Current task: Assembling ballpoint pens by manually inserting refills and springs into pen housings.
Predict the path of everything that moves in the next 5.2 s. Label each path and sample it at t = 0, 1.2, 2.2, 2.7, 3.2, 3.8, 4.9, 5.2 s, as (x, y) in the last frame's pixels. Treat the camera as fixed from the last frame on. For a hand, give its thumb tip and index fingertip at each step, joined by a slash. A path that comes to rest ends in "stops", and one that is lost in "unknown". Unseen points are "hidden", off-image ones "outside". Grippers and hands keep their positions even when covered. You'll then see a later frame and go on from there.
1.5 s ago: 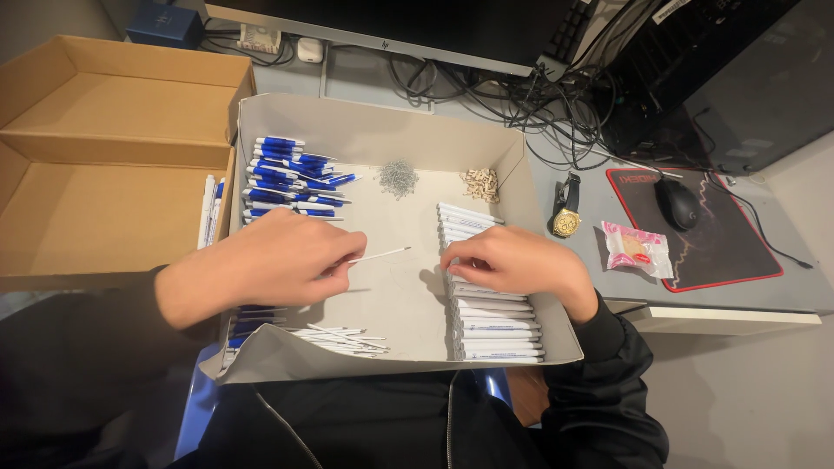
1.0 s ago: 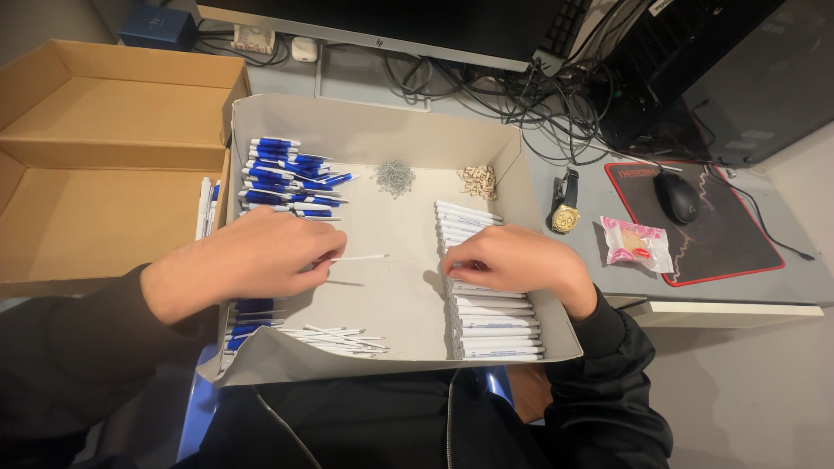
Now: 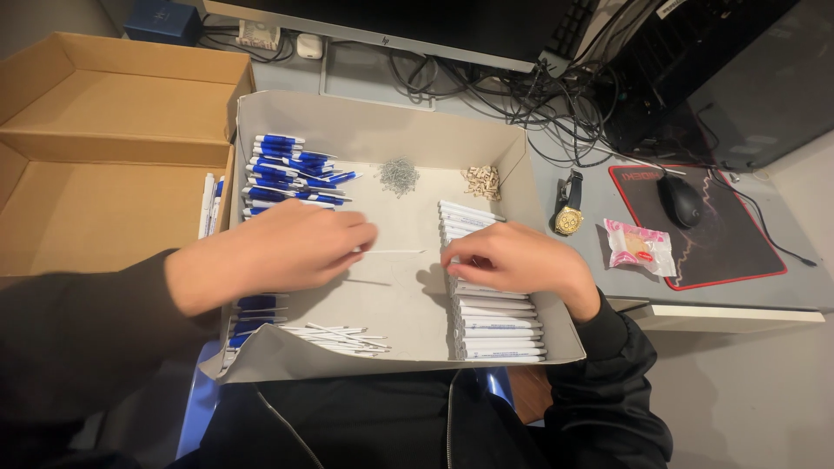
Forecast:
thin white pen refill: (378, 251) (443, 262) (456, 260) (464, 251) (475, 241) (466, 234) stops
left hand: (354, 256)/(355, 253) (391, 208)/(399, 200) (394, 213)/(389, 198) (390, 197)/(384, 192) (385, 173)/(391, 175) (387, 237)/(401, 235) (403, 249)/(415, 238) (402, 255)/(414, 246)
right hand: (455, 267)/(443, 268) (458, 257)/(457, 265) (462, 260)/(477, 265) (464, 253)/(480, 258) (465, 248)/(478, 247) (471, 232)/(453, 231) (466, 239)/(448, 238) (465, 241)/(448, 239)

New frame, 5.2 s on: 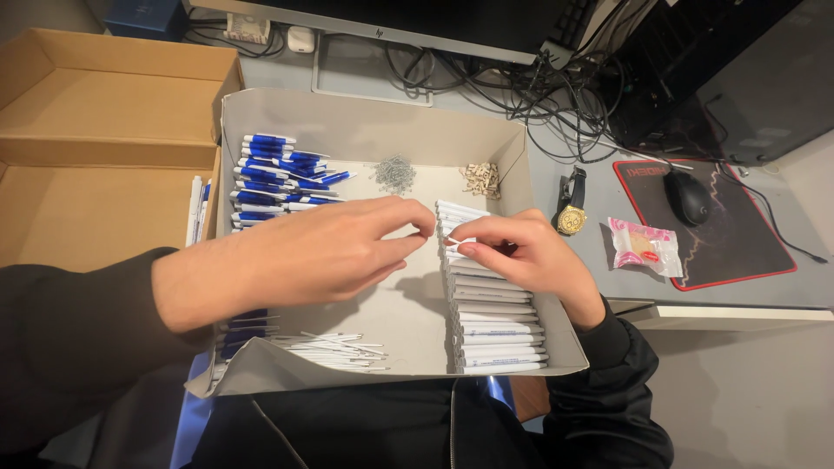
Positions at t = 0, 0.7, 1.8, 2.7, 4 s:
small metal spring: (431, 234) (422, 219) (419, 220) (420, 229) (419, 239)
left hand: (398, 262)/(411, 251) (402, 214)/(393, 224) (405, 220)/(407, 212) (399, 239)/(415, 219) (406, 243)/(410, 230)
right hand: (465, 244)/(447, 243) (467, 242)/(459, 239) (457, 227)/(443, 225) (449, 239)/(434, 234) (435, 245)/(425, 243)

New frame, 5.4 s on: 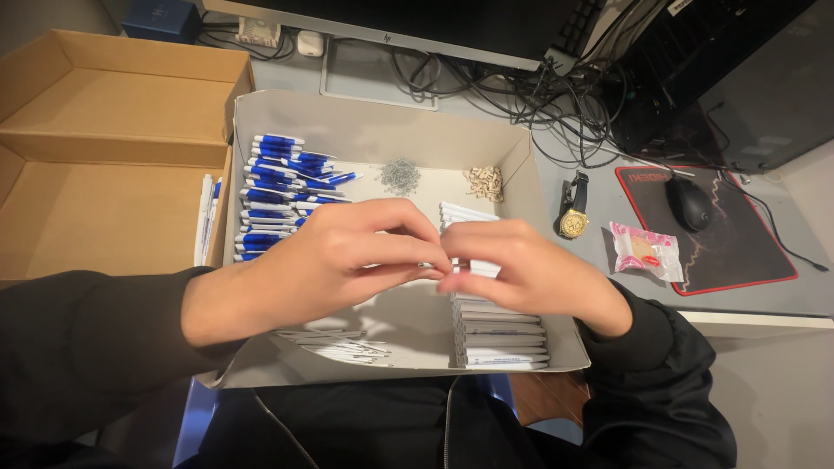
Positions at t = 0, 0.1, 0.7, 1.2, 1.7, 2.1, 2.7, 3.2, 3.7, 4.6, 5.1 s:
thin white pen refill: (414, 266) (409, 262) (352, 288) (334, 292) (337, 283) (345, 281) (393, 286) (388, 280) (409, 283) hidden hidden
small metal spring: hidden hidden (385, 288) (368, 288) (372, 279) (379, 278) (422, 286) (416, 279) hidden hidden hidden
white pen barrel: hidden hidden hidden hidden hidden hidden (470, 286) (471, 285) (463, 287) (449, 294) (441, 296)
left hand: (429, 269)/(446, 266) (424, 269)/(441, 265) (366, 296)/(373, 281) (352, 298)/(361, 287) (343, 287)/(367, 275) (355, 286)/(367, 276) (399, 289)/(406, 281) (395, 285)/(397, 276) (406, 288)/(403, 279) (407, 297)/(394, 283) (400, 295)/(383, 280)
right hand: (440, 283)/(444, 281) (444, 301)/(427, 264) (460, 309)/(452, 303) (466, 316)/(467, 314) (474, 313)/(470, 308) (479, 300)/(471, 298) (444, 289)/(430, 280) (447, 290)/(433, 279) (432, 295)/(432, 284) (458, 188)/(462, 189) (479, 179)/(487, 189)

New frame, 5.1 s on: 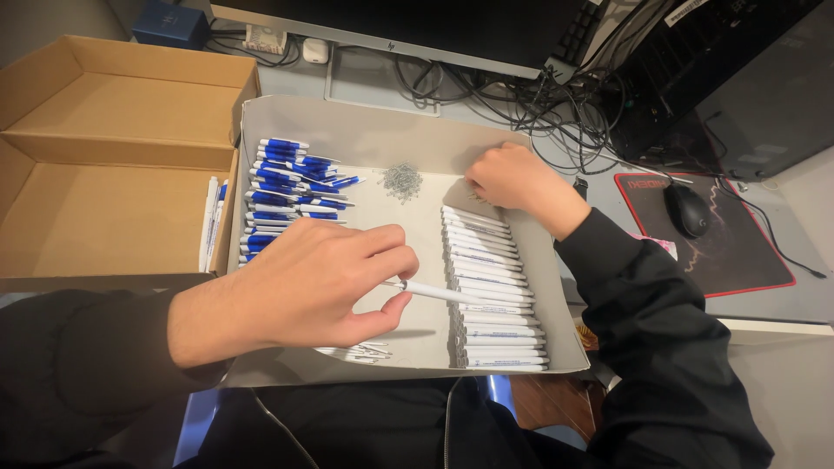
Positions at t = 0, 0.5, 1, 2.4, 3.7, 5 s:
white pen barrel: (443, 293) (428, 291) (403, 295) (395, 299) (403, 298) (407, 310)
left hand: (403, 292)/(387, 277) (404, 293)/(384, 279) (388, 295)/(364, 284) (390, 287)/(377, 291) (393, 296)/(393, 299) (351, 272)/(349, 268)
right hand: (481, 182)/(489, 192) (489, 182)/(490, 192) (490, 187)/(486, 195) (478, 181)/(493, 184) (419, 297)/(418, 301) (415, 306)/(420, 307)

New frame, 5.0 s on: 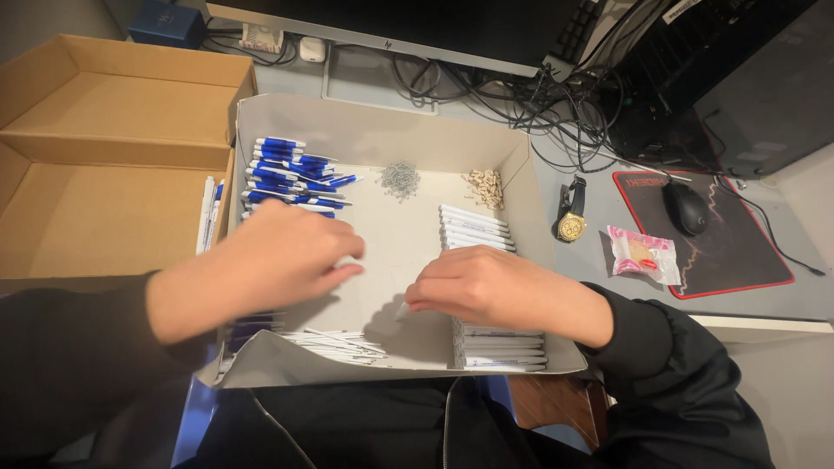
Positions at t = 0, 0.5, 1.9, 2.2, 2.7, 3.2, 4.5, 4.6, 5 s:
white pen barrel: (404, 309) (401, 307) (407, 310) (409, 311) (456, 276) (467, 256) (460, 265) stops
small cream click-mechanism piece: hidden hidden hidden (417, 308) (428, 266) (422, 247) hidden hidden hidden
blue pen top with clip: hidden (311, 249) (313, 253) (336, 247) (381, 230) (392, 245) (400, 261) stops
left hand: (348, 272)/(346, 267) (294, 226)/(293, 220) (302, 255)/(317, 239) (329, 254)/(334, 243) (325, 221)/(378, 215) (389, 247)/(378, 232) (398, 264)/(385, 251) stops
right hand: (412, 304)/(417, 305) (412, 301)/(403, 302) (424, 306)/(401, 305) (421, 314)/(401, 315) (434, 277)/(417, 269) (440, 256)/(430, 244) (425, 270)/(422, 254) stops

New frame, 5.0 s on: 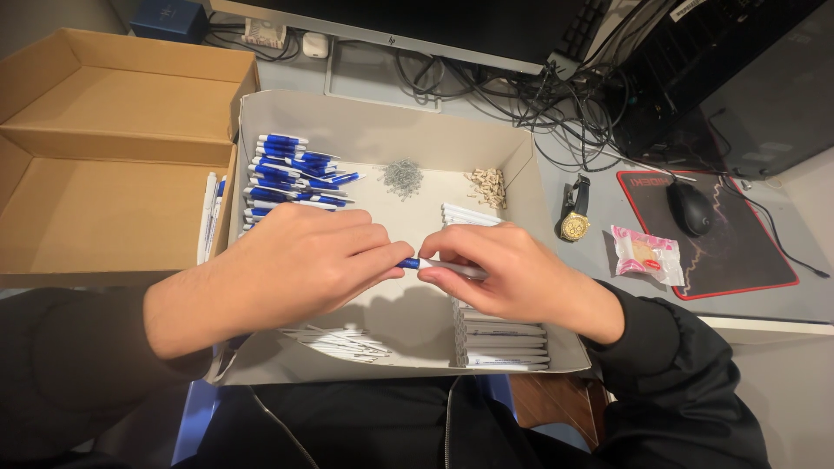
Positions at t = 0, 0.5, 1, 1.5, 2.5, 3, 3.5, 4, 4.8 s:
white pen barrel: (461, 268) (460, 274) (458, 280) (461, 284) (421, 279) (424, 275) (422, 273) (422, 276) (424, 264)
blue pen top with clip: (401, 263) (402, 267) (405, 278) (409, 284) (346, 283) (351, 278) (352, 275) (354, 277) (351, 269)
left hand: (401, 265)/(388, 254) (403, 270)/(392, 258) (409, 282)/(381, 277) (409, 286)/(399, 282) (357, 287)/(376, 276) (361, 281)/(381, 274) (364, 281)/(382, 273) (365, 288)/(379, 267) (358, 273)/(374, 272)
right hand: (427, 274)/(425, 258) (425, 281)/(424, 267) (425, 292)/(438, 270) (426, 291)/(447, 280) (459, 281)/(447, 277) (454, 278)/(448, 287) (453, 271)/(468, 296) (457, 267)/(481, 304) (463, 269)/(457, 262)

